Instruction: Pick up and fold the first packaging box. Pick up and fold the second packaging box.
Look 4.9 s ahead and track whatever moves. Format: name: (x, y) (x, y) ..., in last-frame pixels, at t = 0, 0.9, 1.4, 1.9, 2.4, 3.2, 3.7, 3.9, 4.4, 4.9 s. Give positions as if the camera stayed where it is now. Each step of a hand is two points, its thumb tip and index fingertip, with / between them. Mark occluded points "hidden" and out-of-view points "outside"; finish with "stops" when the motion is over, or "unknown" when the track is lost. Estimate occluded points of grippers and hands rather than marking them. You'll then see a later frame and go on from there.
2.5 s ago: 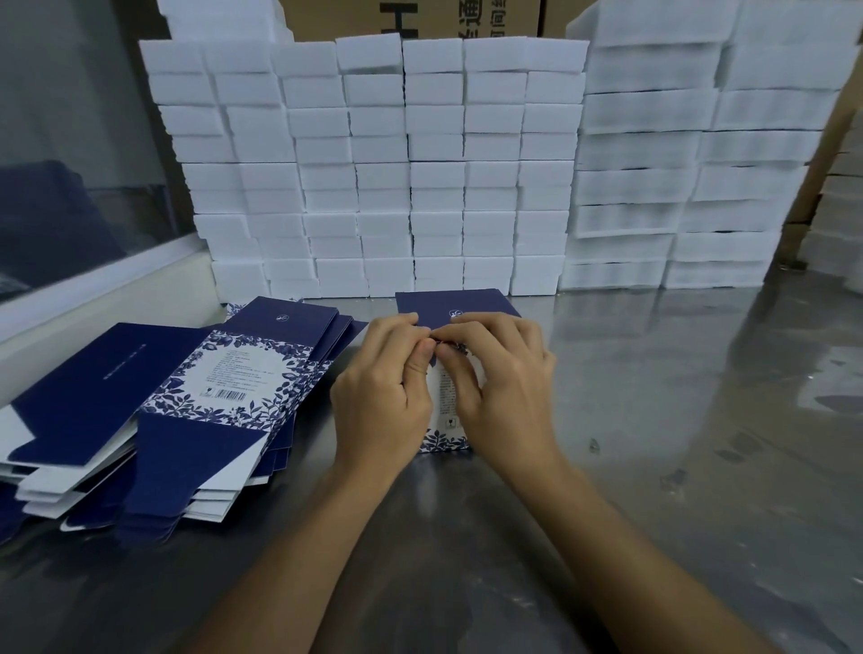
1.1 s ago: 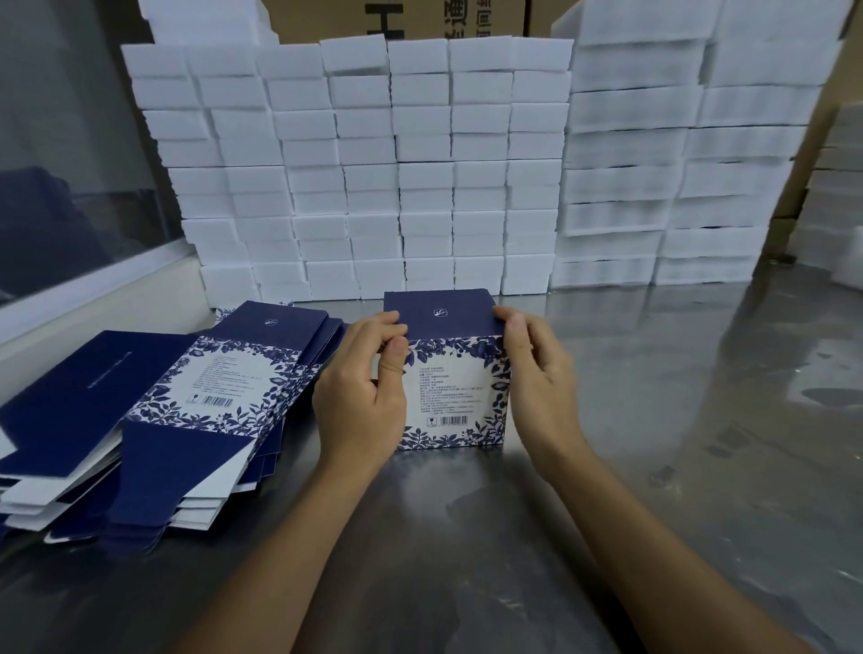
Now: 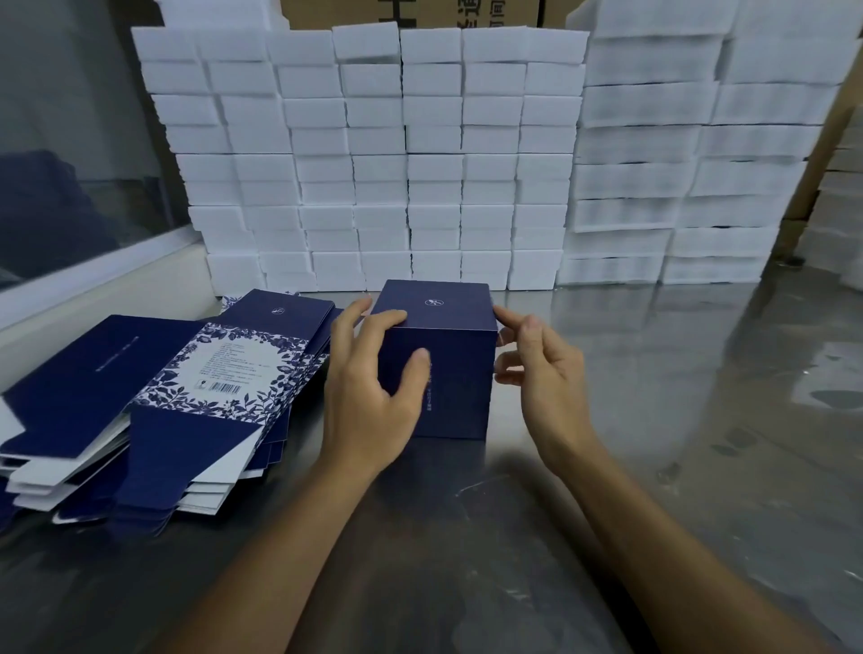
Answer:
navy floral packaging box: (431, 357) (450, 361) (465, 366) (463, 364) (460, 358) (462, 337) (451, 305) (445, 290) (439, 273) (440, 273)
left hand: (420, 348)/(406, 316) (435, 342)/(437, 323) (413, 333)/(428, 328) (423, 332)/(437, 320) (410, 329)/(425, 315) (427, 361)/(380, 309) (401, 360)/(400, 366) (402, 363)/(405, 373) stops
right hand: (525, 317)/(492, 305) (450, 343)/(442, 326) (461, 331)/(457, 330) (481, 329)/(480, 325) (505, 325)/(501, 321) (444, 368)/(449, 303) (421, 334)/(443, 270) (411, 316)/(436, 257) (415, 297)/(436, 237) (415, 329)/(425, 308)

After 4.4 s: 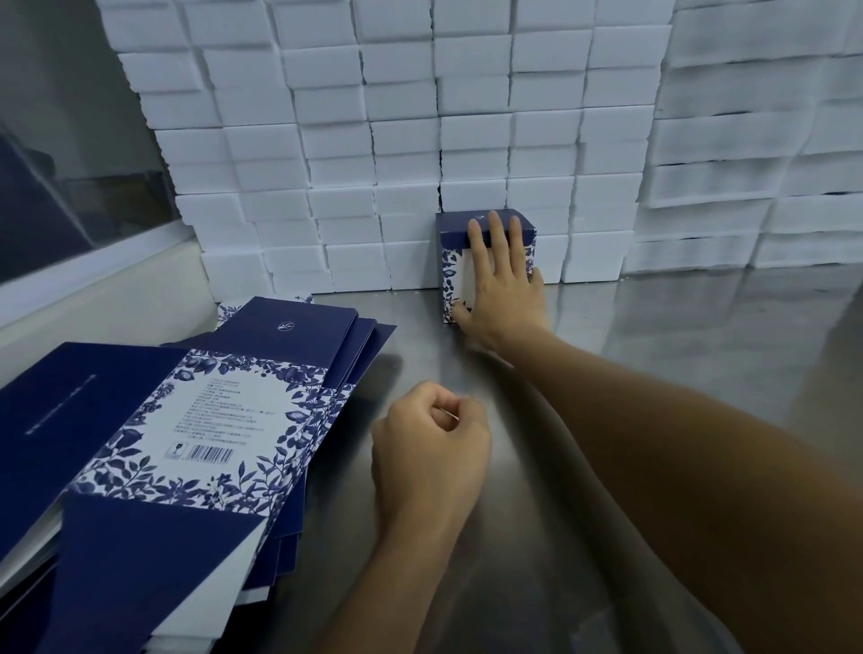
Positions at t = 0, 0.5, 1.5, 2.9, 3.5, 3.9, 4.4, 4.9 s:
navy floral packaging box: (485, 266) (489, 266) (536, 271) stops
navy floral packaging box: (148, 432) (148, 432) (157, 446) (207, 405) (471, 393) (510, 417) (550, 408) (580, 405)
left hand: (461, 398)/(465, 420) (462, 398)/(466, 418) (348, 428)/(292, 384) (387, 392)/(416, 354) (549, 448)/(533, 391) (458, 405)/(411, 370) (425, 385)/(386, 372) (450, 411)/(425, 348)
right hand: (456, 297)/(483, 220) (460, 339)/(468, 310) (559, 425)/(553, 444) (572, 400)/(562, 426) (620, 375)/(587, 384) (645, 372)/(666, 357) (636, 387)/(666, 363) (675, 381)/(664, 347)

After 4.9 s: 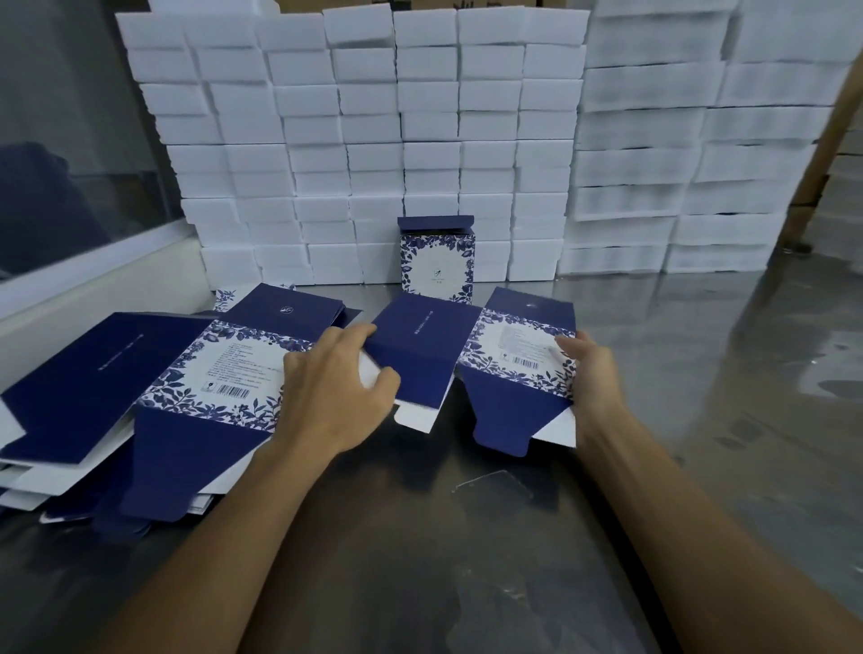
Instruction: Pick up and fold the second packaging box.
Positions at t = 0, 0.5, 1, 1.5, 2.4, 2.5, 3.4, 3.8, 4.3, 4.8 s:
navy floral packaging box: (472, 355) (487, 331) (452, 301) (434, 288) (463, 264) (469, 264) (441, 317) (427, 316) (406, 308) (441, 314)
left hand: (385, 360)/(372, 318) (416, 342)/(425, 352) (424, 350)/(436, 322) (431, 322)/(476, 308) (378, 269)/(388, 234) (385, 274)/(361, 220) (361, 279)/(376, 284) (341, 288)/(365, 302) (325, 296)/(357, 329) (380, 307)/(385, 329)
right hand: (550, 346)/(545, 322) (556, 288)/(499, 299) (490, 317)/(499, 273) (443, 343)/(465, 274) (535, 285)/(503, 275) (556, 275)/(535, 255) (537, 285)/(546, 354) (543, 296)/(552, 295) (474, 383)/(454, 316) (490, 323)/(490, 333)

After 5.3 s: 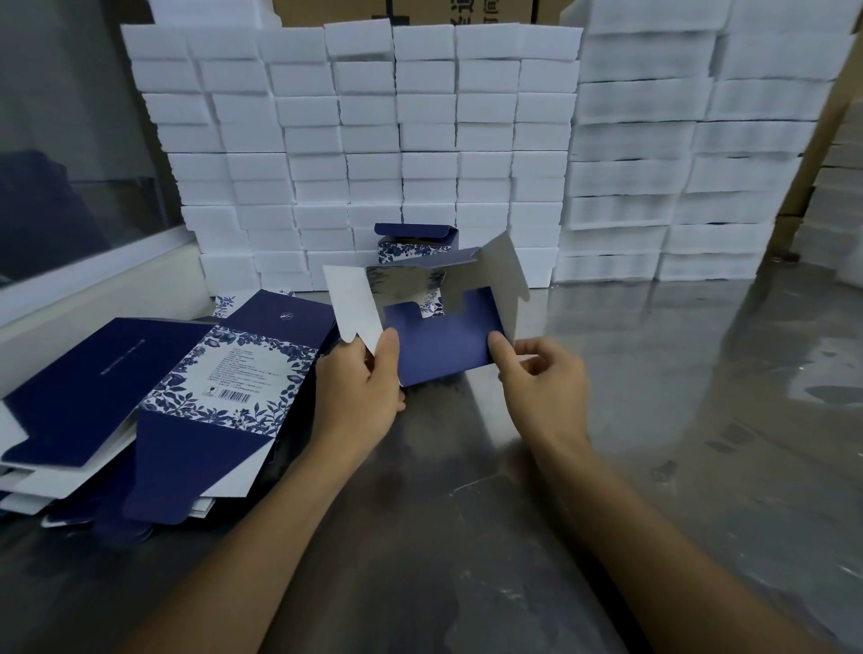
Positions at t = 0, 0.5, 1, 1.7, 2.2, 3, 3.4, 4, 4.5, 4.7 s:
navy floral packaging box: (431, 317) (438, 307) (439, 304) (451, 312) (454, 317) (438, 337) (424, 348) (439, 352) stops
left hand: (388, 326)/(384, 376) (406, 339)/(409, 386) (413, 344)/(417, 382) (418, 347)/(425, 386) (414, 344)/(410, 384) (414, 323)/(396, 280) (391, 298)/(381, 322) (434, 323)/(418, 334) (429, 322)/(410, 337) (429, 323)/(410, 335)
right hand: (494, 329)/(505, 353) (427, 359)/(427, 410) (435, 357)/(429, 411) (488, 342)/(476, 390) (518, 353)/(515, 391) (500, 325)/(500, 266) (468, 328)/(473, 286) (507, 330)/(506, 336) (488, 346)/(493, 359) (490, 344)/(493, 360)

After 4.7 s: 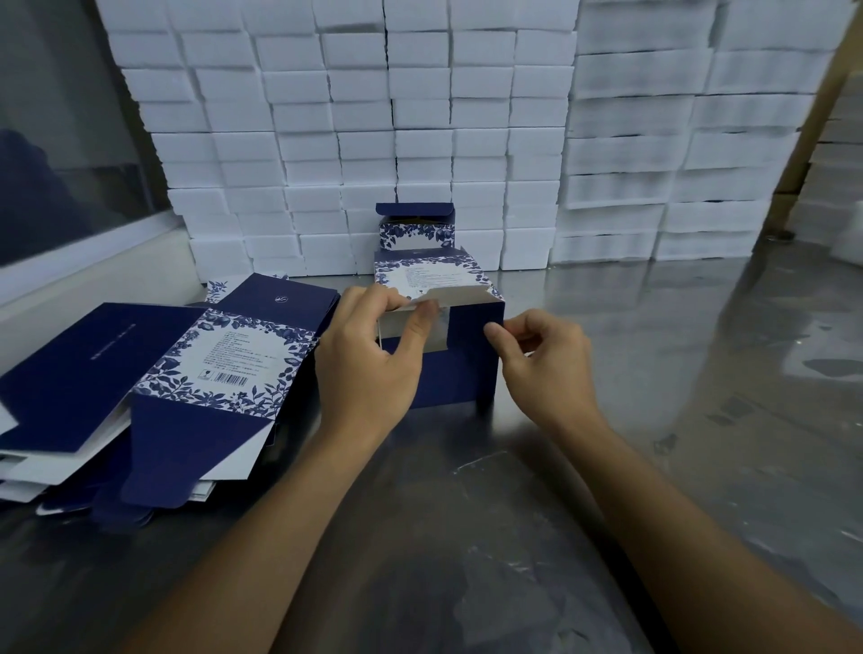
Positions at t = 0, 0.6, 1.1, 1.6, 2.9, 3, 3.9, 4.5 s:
navy floral packaging box: (437, 329) (434, 329) (438, 328) (460, 333) (455, 332) (460, 330) (452, 330) (442, 330)
left hand: (430, 300)/(409, 313) (428, 299)/(410, 314) (432, 300)/(416, 310) (420, 308)/(438, 283) (416, 342)/(388, 390) (427, 356)/(390, 398) (402, 319)/(399, 322) (396, 312)/(406, 302)
right hand: (491, 322)/(494, 338) (479, 356)/(490, 366) (470, 328)/(496, 285) (500, 293)/(490, 297) (494, 293)/(489, 301) (498, 292)/(491, 301) (522, 280)/(486, 300) (499, 316)/(472, 294)

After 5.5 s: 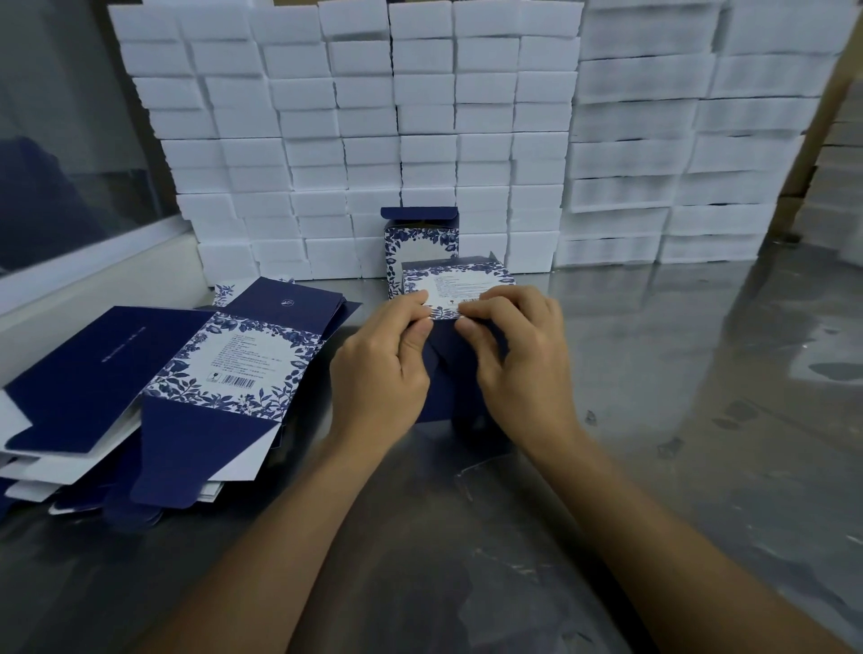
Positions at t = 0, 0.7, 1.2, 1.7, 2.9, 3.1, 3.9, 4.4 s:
navy floral packaging box: (458, 340) (457, 335) (451, 333) (450, 330) (462, 343) (463, 325) (477, 321) (460, 329)
left hand: (418, 315)/(423, 301) (413, 316)/(416, 308) (418, 323)/(409, 300) (433, 359)/(400, 305) (443, 339)/(414, 341) (428, 341)/(404, 319) (436, 343)/(420, 373) (450, 368)/(404, 316)
right hand: (467, 321)/(466, 316) (495, 315)/(489, 306) (501, 315)/(510, 299) (467, 356)/(496, 332) (541, 293)/(542, 349) (553, 292)/(542, 345) (516, 361)/(517, 334) (508, 358)/(498, 312)

